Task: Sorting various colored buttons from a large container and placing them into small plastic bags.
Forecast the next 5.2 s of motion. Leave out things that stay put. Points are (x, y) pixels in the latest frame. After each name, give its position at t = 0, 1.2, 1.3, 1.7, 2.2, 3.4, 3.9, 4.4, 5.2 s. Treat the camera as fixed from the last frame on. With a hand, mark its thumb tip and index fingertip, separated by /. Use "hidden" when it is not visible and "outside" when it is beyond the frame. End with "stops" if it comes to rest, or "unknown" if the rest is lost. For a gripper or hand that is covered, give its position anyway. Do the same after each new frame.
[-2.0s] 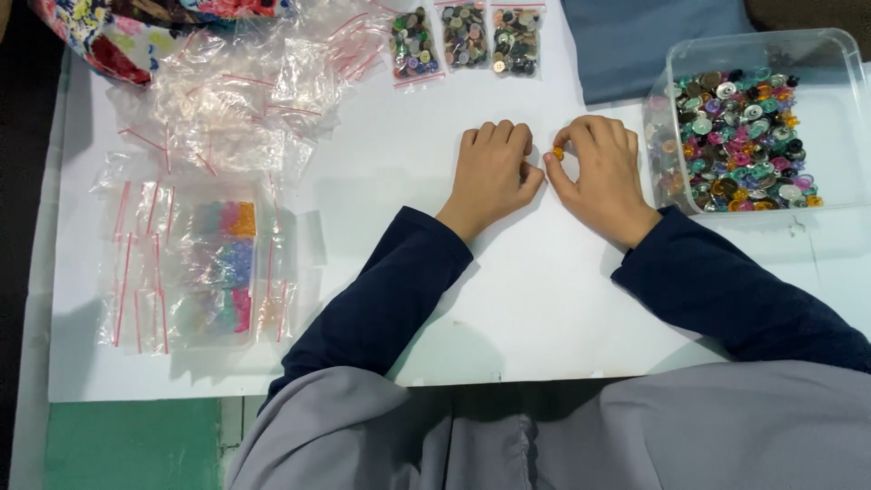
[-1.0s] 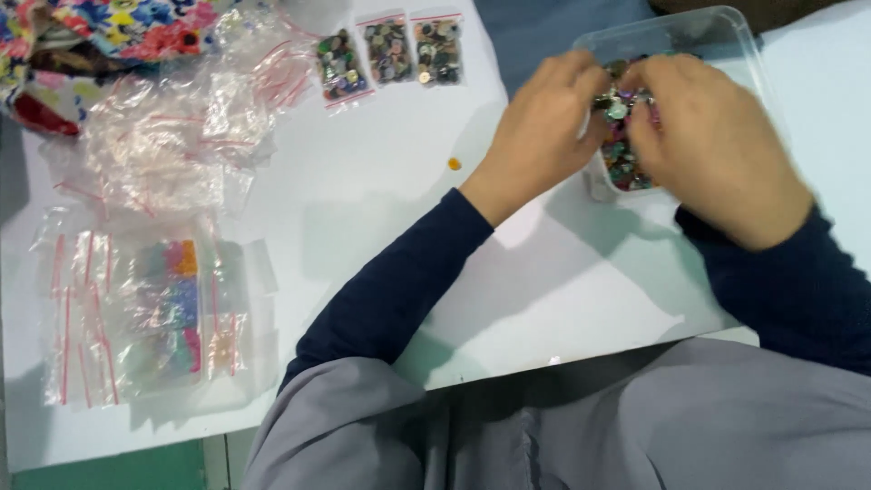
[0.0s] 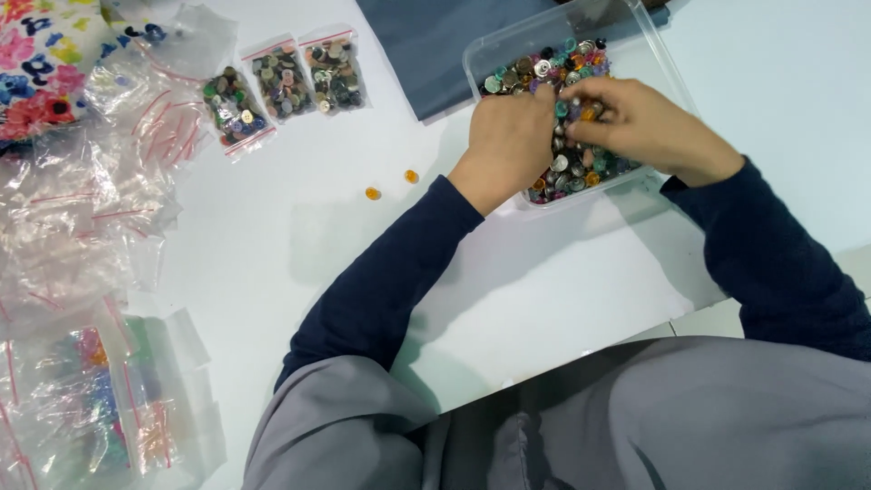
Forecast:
orange button: hidden hidden (567, 99) (558, 99) (464, 107) (286, 223) (302, 220) (318, 217) (303, 220)
orange button: hidden hidden hidden hidden hidden (315, 214) (317, 217) (351, 203) (338, 208)
left hand: (525, 135)/(538, 112) (570, 109)/(573, 99) (568, 105)/(567, 97) (548, 110)/(555, 95) (480, 113)/(481, 87) (307, 222)/(304, 203) (314, 225)/(309, 203) (333, 214)/(325, 202) (328, 223)/(313, 195)
right hand: (564, 130)/(549, 104) (595, 115)/(552, 82) (596, 110)/(554, 74) (587, 79)/(563, 62) (573, 69)/(553, 72) (334, 210)/(339, 192) (339, 210)/(338, 196) (371, 195)/(374, 182) (390, 187)/(378, 170)

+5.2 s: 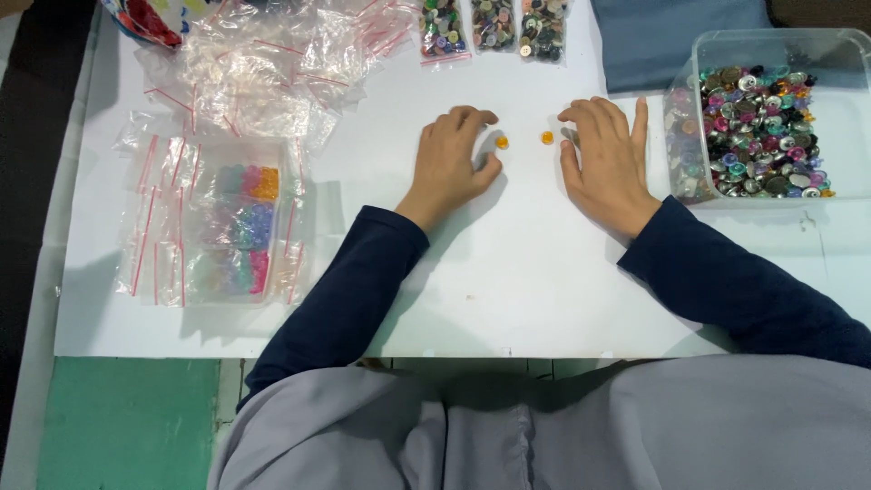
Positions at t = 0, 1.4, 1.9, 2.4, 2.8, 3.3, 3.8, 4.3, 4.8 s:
left hand: (493, 154)/(492, 123) (716, 108)/(725, 64) (724, 168)/(729, 103) (713, 164)/(734, 129) (777, 106)/(802, 76) (794, 102)/(808, 67) (798, 113)/(827, 94) (805, 95)/(842, 73) (828, 78)/(831, 69)
right hand: (566, 141)/(562, 121) (740, 114)/(744, 97) (732, 210)/(734, 105) (766, 172)/(769, 151) (800, 123)/(804, 87) outside/(827, 73) outside/(833, 74) (826, 101)/(798, 90) (796, 111)/(767, 133)

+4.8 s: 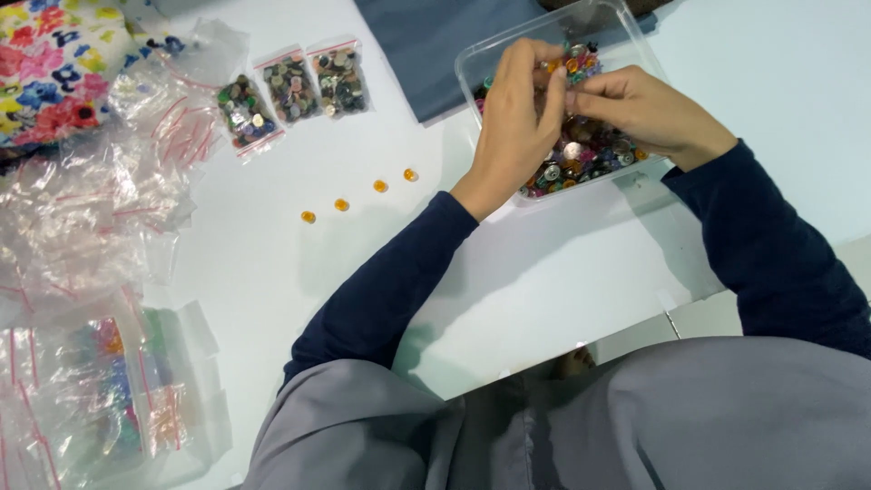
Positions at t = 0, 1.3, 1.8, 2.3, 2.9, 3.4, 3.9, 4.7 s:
orange button: (554, 65) hidden hidden hidden hidden (387, 186) stops
left hand: (558, 74)/(558, 63) (390, 214)/(373, 193) (386, 209)/(388, 178) (388, 207)/(389, 179) (405, 193)/(383, 162) (537, 123)/(553, 84) (556, 156)/(543, 115) (533, 120)/(567, 68)
right hand: (563, 99)/(553, 123) (409, 195)/(396, 159) (421, 189)/(397, 178) (425, 186)/(401, 176) (439, 197)/(402, 159) (571, 136)/(572, 92) (562, 180)/(560, 128) (591, 102)/(555, 68)

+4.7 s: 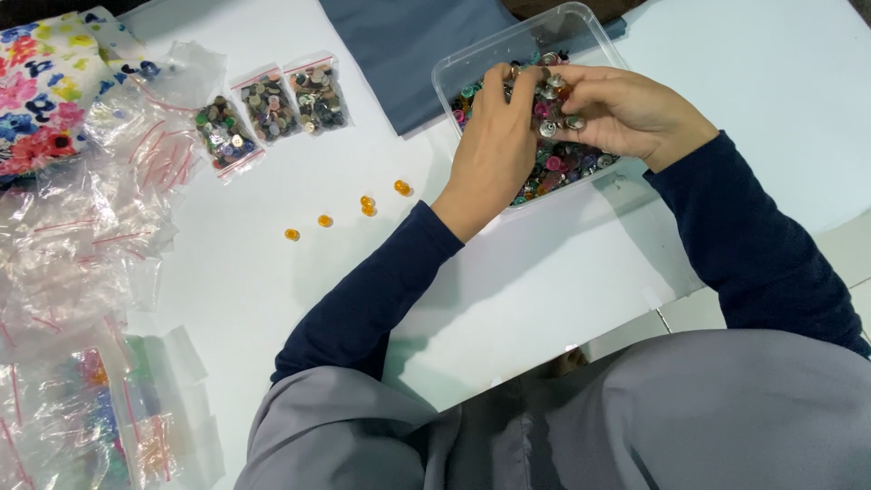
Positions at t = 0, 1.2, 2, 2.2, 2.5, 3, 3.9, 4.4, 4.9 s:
orange button: hidden hidden hidden (536, 95) (538, 96) (526, 88) (301, 237) (313, 240) (313, 240)
left hand: (506, 128)/(535, 76) (543, 108)/(544, 100) (540, 97)/(535, 100) (541, 102)/(539, 92) (538, 102)/(536, 93) (527, 99)/(534, 80) (300, 247)/(283, 244) (304, 255)/(295, 230) (309, 247)/(308, 225)
right hand: (560, 109)/(523, 77) (551, 98)/(514, 97) (555, 68)/(518, 77) (558, 62)/(520, 66) (549, 61)/(543, 123) (554, 38)/(543, 115) (319, 245)/(325, 233) (337, 243)/(327, 228) (349, 233)/(323, 231)

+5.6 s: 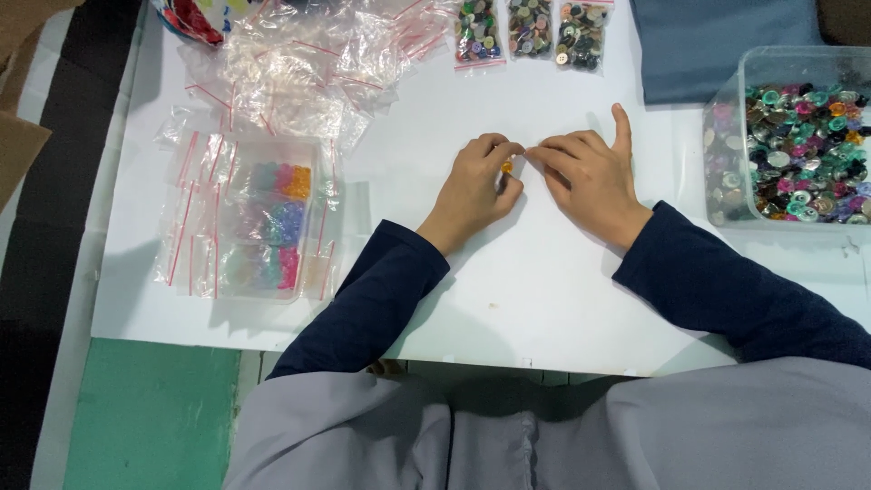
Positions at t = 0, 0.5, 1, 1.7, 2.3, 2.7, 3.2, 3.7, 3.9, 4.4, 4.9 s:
orange button: hidden (542, 158) (551, 159) (563, 161) stops
left hand: (512, 172)/(521, 151) (517, 172)/(522, 150) (662, 92)/(693, 51) (759, 221)/(785, 131) (785, 165)/(793, 132) (826, 121)/(843, 114) (832, 121)/(838, 115) (813, 107)/(833, 109) (823, 108)/(837, 110) (833, 122)/(834, 104) (863, 134)/(854, 121)
right hand: (547, 166)/(531, 156) (546, 163)/(540, 141) (701, 124)/(707, 86) (761, 229)/(801, 114) (789, 185)/(810, 170) (849, 165)/(842, 138) (860, 156)/(860, 128) (795, 179)/(823, 171) (794, 189)/(806, 180) (856, 155)/(861, 136) (848, 151)/(864, 137)

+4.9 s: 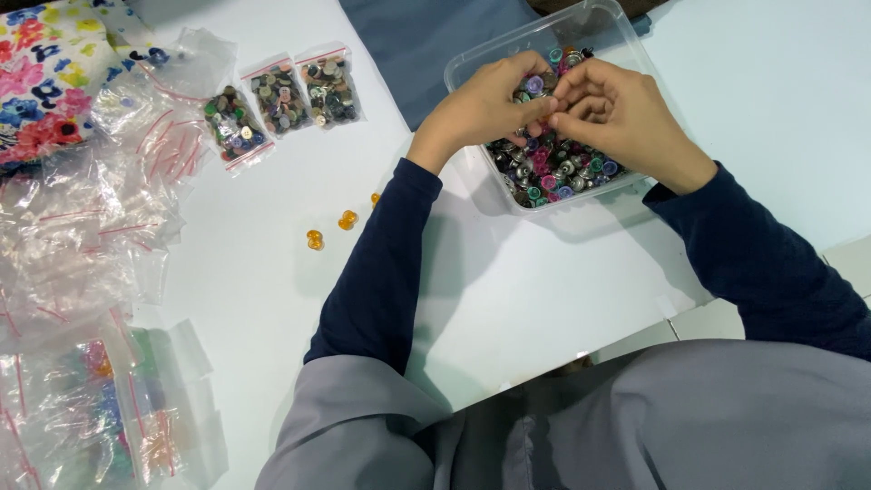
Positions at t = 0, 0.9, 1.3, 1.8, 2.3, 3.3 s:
orange button: hidden hidden (448, 84) (274, 248) (284, 254) (285, 252)
left hand: (554, 101)/(549, 87) (562, 95)/(562, 59) (440, 109)/(441, 83) (271, 263)/(257, 262) (281, 265)/(266, 262) (220, 244)/(177, 214)
right hand: (550, 120)/(554, 104) (555, 113)/(545, 91) (444, 126)/(436, 106) (280, 238)/(267, 237) (266, 270)/(265, 255) (196, 227)/(166, 198)

